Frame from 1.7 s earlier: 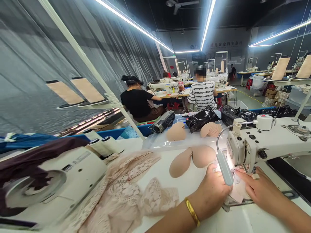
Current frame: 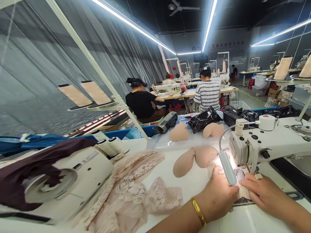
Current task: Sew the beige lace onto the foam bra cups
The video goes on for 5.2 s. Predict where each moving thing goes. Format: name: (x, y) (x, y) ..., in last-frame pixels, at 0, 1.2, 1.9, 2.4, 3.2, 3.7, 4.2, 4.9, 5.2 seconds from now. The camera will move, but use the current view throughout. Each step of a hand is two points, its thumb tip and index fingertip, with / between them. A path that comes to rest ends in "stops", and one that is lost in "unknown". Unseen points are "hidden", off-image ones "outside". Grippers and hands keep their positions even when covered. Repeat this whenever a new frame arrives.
beige lace piece: (163, 197) (185, 230) outside outside outside outside (212, 178) (206, 179) (205, 179)
beige foam bra cup: (206, 156) (206, 156) (206, 156) (208, 155) outside outside (223, 189) (231, 192) (233, 193)
lace-covered foam bra cup: (241, 186) (223, 164) stops
left hand: (232, 194)/(231, 197) (174, 217)/(176, 224) (204, 218)/(196, 220) (203, 157)/(206, 158) outside/(206, 232) outside (220, 204)/(223, 207) (229, 192)/(227, 199) (231, 194)/(230, 193)
right hand: (252, 187)/(241, 190) outside/(216, 198) (225, 197)/(224, 209) (228, 188)/(226, 199) outside/(234, 210) outside (233, 194)/(233, 203) (245, 191)/(240, 198) (246, 190)/(238, 193)

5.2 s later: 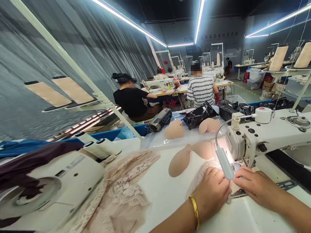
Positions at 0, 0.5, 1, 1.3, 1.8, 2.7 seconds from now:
beige lace piece: (203, 175) (204, 175) (205, 166) (207, 163) (201, 166) (220, 224)
beige foam bra cup: (230, 186) (232, 186) (232, 184) (232, 183) (228, 181) outside
left hand: (229, 187)/(227, 187) (230, 187)/(231, 184) (231, 180)/(230, 177) (230, 176)/(230, 174) unknown
right hand: (244, 182)/(236, 185) (245, 183)/(235, 187) (246, 180)/(234, 180) stops

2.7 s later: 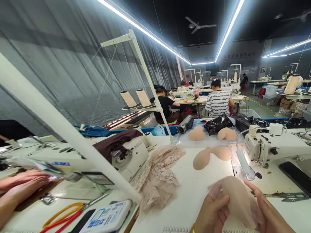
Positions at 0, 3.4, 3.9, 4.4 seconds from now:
beige lace piece: (236, 204) hidden (250, 196) (249, 193)
beige foam bra cup: (237, 197) hidden (249, 189) (248, 187)

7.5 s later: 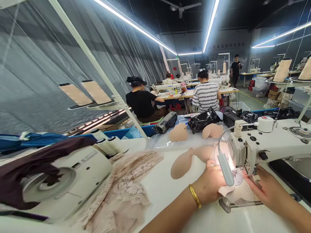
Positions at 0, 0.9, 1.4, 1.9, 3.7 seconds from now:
beige lace piece: (236, 189) (234, 187) (231, 181) (223, 162) (195, 196)
beige foam bra cup: (236, 189) (235, 191) (235, 187) (226, 170) (198, 195)
right hand: (248, 179)/(244, 179) (246, 197)/(242, 202) (247, 191)/(240, 195) (246, 184)/(237, 179) (237, 197)/(224, 188)

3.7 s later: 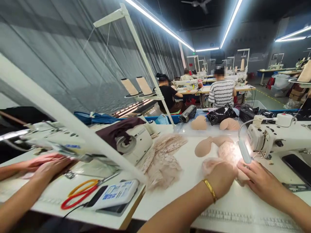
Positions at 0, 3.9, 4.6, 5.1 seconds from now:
dark thread snips: (296, 188) (289, 186) (247, 188) (285, 177)
beige lace piece: hidden (208, 185) (224, 199) (234, 180)
left hand: (230, 176)/(233, 181) (223, 185)/(224, 183) (240, 203)/(244, 196) (225, 194)/(228, 186)
right hand: (248, 175)/(237, 167) (289, 182)/(283, 181) (252, 190)/(251, 194) (258, 192)/(252, 183)

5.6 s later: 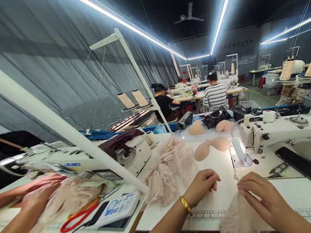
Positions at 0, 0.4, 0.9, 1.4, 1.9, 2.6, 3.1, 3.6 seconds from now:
beige lace piece: (241, 214) (238, 211) (227, 195) (225, 194) (225, 194) (248, 222) (224, 168) (216, 164)
beige foam bra cup: (221, 144) (221, 144) (221, 144) (222, 144) (221, 170) (237, 216) (230, 169) (239, 167)
left hand: (221, 175)/(222, 183) (234, 192)/(232, 196) (226, 174)/(223, 180) (227, 139)/(225, 138) (217, 167)/(213, 161) (247, 215)/(242, 196) (229, 191)/(225, 187) (235, 172)/(234, 177)
right hand: (244, 189)/(238, 193) (243, 186)/(244, 195) (238, 172)/(240, 184) (239, 166)/(241, 175) (242, 162)/(238, 173) (244, 187)/(248, 194) (241, 176)/(238, 182) (253, 172)/(244, 175)

